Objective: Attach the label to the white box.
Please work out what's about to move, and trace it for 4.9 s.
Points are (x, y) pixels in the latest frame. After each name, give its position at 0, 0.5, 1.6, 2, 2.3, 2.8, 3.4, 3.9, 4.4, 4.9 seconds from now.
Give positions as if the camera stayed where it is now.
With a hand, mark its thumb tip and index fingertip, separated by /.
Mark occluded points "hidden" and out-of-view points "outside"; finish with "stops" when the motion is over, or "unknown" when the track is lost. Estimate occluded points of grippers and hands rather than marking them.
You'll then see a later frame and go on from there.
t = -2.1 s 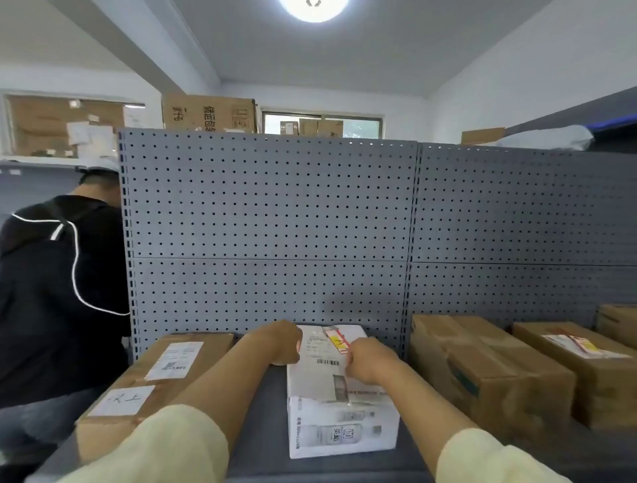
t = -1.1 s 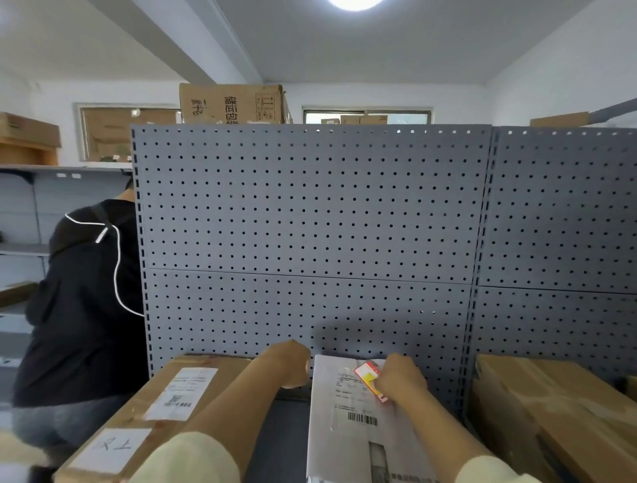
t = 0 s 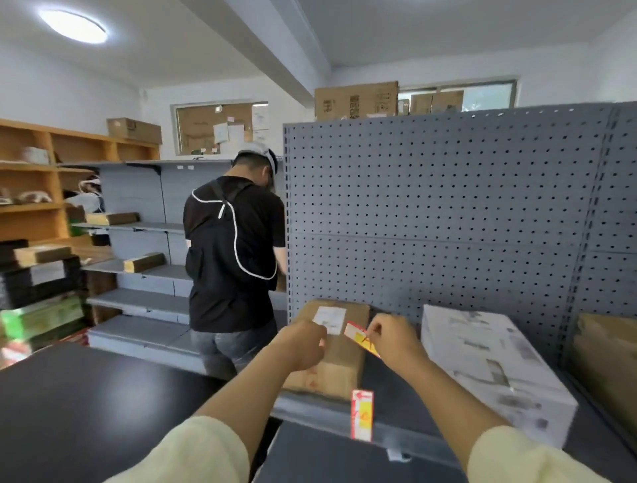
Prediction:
red and yellow label marked A: (362, 340) (310, 393) (308, 412) (299, 419) (301, 420) (300, 416) (305, 413) (318, 412) stops
red and yellow label marked B: (362, 415) (362, 415) (362, 415) (362, 415) (362, 415) (362, 415) (362, 415) (362, 415) (362, 415) (361, 434)
left hand: (316, 345)/(321, 344) (274, 406)/(289, 402) (277, 415)/(298, 409) (278, 421)/(300, 409) (280, 421)/(301, 410) (279, 422)/(302, 411) (272, 421)/(293, 412) (289, 404)/(307, 397) (311, 404)/(319, 404) (315, 411)/(326, 405)
right hand: (376, 334)/(368, 341) (329, 390)/(318, 396) (321, 399)/(315, 399) (304, 404)/(298, 400) (306, 407)/(300, 398) (313, 400)/(308, 391) (328, 395)/(319, 385) (353, 396)/(346, 388) (358, 398)/(345, 392) (360, 403)/(347, 393)

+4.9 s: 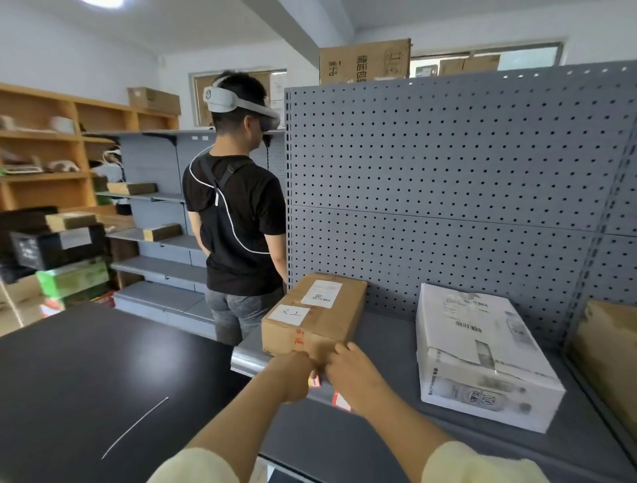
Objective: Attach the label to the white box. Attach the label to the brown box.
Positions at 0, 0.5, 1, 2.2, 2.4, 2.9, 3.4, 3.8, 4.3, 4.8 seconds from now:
red and yellow label marked B: (341, 400) (381, 384) (494, 423) (498, 446) (498, 447) (507, 447) stops
left hand: (299, 377)/(312, 371) (345, 374)/(358, 371) (429, 416)/(449, 413) (438, 419)/(456, 427) (440, 406)/(457, 417) (495, 407)/(508, 414) outside outside outside outside
right hand: (343, 372)/(332, 362) (414, 372)/(400, 362) (531, 415)/(508, 405) (505, 421)/(504, 436) (516, 423)/(495, 430) (552, 430)/(535, 426) outside outside outside outside

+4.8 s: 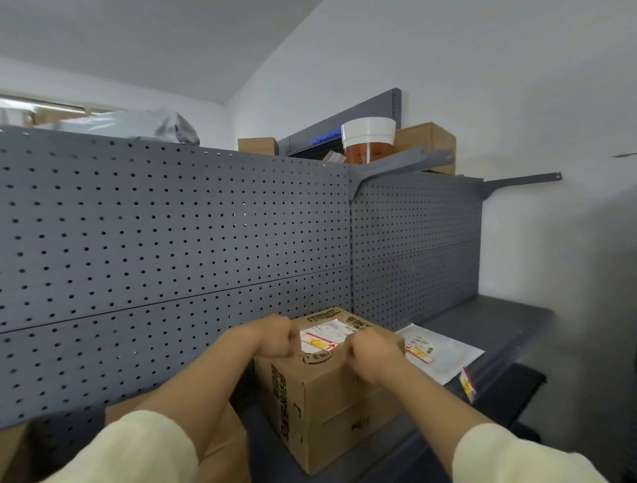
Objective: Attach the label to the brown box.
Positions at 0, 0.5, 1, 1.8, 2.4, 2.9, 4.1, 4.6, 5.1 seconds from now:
red and yellow label marked C: (318, 342) (316, 339) (320, 333) (240, 429) outside outside outside outside outside
left hand: (291, 346)/(299, 348) (292, 331)/(294, 333) (280, 332)/(287, 336) (178, 435)/(192, 434) outside outside outside outside outside
right hand: (355, 352)/(348, 362) (314, 343)/(325, 338) (327, 325)/(327, 327) (259, 414)/(246, 422) outside outside outside outside outside

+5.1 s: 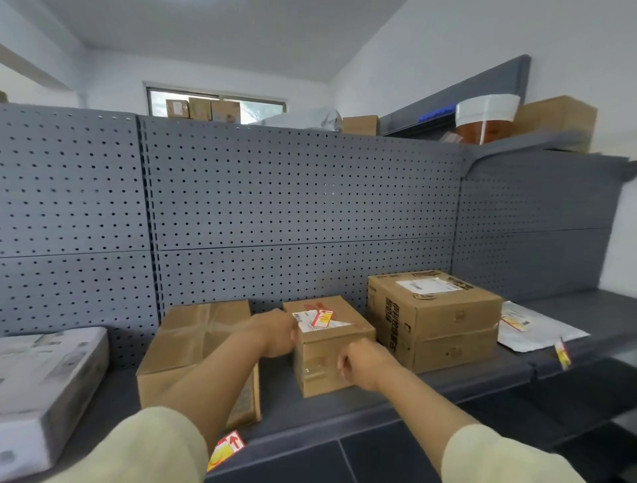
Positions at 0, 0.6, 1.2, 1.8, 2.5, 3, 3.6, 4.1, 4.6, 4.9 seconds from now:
red and yellow label marked D: (321, 318) (321, 318) (329, 313) (334, 313) (358, 325) (359, 389) (363, 387) (361, 396) (359, 397) (362, 407)
left hand: (291, 335)/(292, 339) (317, 317)/(316, 315) (317, 313)/(315, 318) (327, 316)/(320, 311) (353, 321)/(349, 310) (341, 411)/(340, 397) (345, 416)/(347, 412) (339, 430)/(352, 403) (343, 431)/(350, 411) (341, 432)/(345, 417)
right hand: (345, 364)/(345, 373) (369, 318)/(364, 324) (360, 309)/(357, 311) (368, 314)/(364, 310) (360, 320)/(356, 319) (369, 385)/(365, 390) (374, 386)/(369, 387) (367, 394)/(368, 392) (366, 392)/(366, 394) (373, 394)/(369, 400)

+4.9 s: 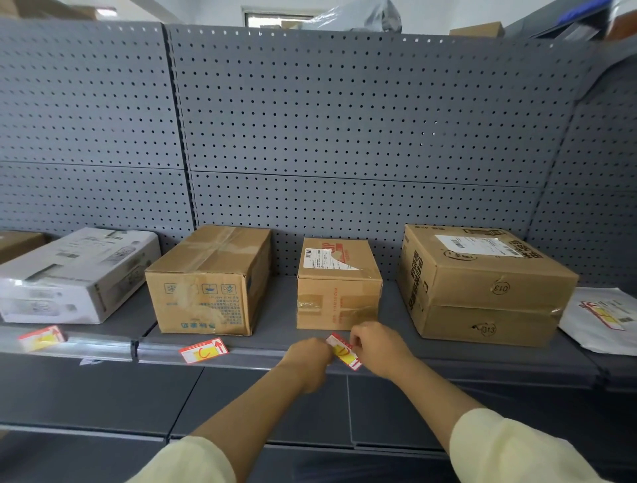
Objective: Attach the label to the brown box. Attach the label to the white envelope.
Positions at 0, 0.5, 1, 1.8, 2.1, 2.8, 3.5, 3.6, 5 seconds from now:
red and yellow label marked D: (343, 352) (330, 355) stops
red and yellow label marked E: outside outside outside outside outside outside (538, 333) (537, 341) (620, 354)
left hand: (315, 367)/(327, 356) (337, 329)/(341, 331) (517, 345)/(519, 359) outside (629, 347)/(629, 349) (594, 342)/(594, 337) (473, 359)/(477, 356) (470, 367)/(476, 356) (483, 378)/(489, 355)
right hand: (359, 343)/(353, 347) (362, 342)/(356, 333) (545, 379)/(544, 371) outside outside outside (530, 341)/(522, 338) (528, 344)/(520, 343) (516, 345)/(508, 344)

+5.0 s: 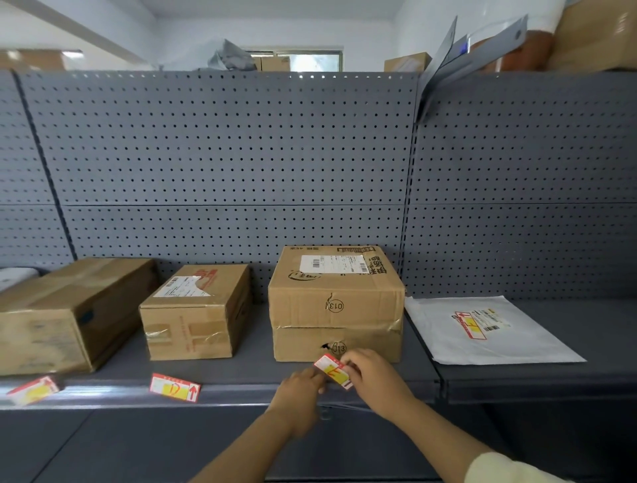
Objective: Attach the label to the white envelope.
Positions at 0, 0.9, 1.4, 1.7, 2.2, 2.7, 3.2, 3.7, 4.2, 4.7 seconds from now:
red and yellow label marked E: (334, 370) (336, 384) stops
red-bordered white and yellow label: (471, 325) (471, 325) (471, 325) (471, 325) (471, 325) (471, 325) (471, 331) (486, 339) (490, 339) (519, 352)
left hand: (315, 400)/(329, 376) (303, 386)/(316, 375) (348, 366)/(357, 361) (418, 362)/(421, 361) (468, 337)/(475, 326) (449, 320)/(453, 319) (449, 318)/(452, 316) (451, 326)/(453, 323) (450, 329)/(456, 327) (490, 369)/(493, 363)
right hand: (346, 363)/(342, 362) (354, 376)/(341, 368) (393, 372)/(380, 361) (476, 390)/(470, 374) (525, 354)/(512, 342) (483, 322)/(465, 313) (476, 316)/(460, 313) (490, 344)/(486, 330) (504, 338)/(493, 329) (536, 346)/(524, 346)

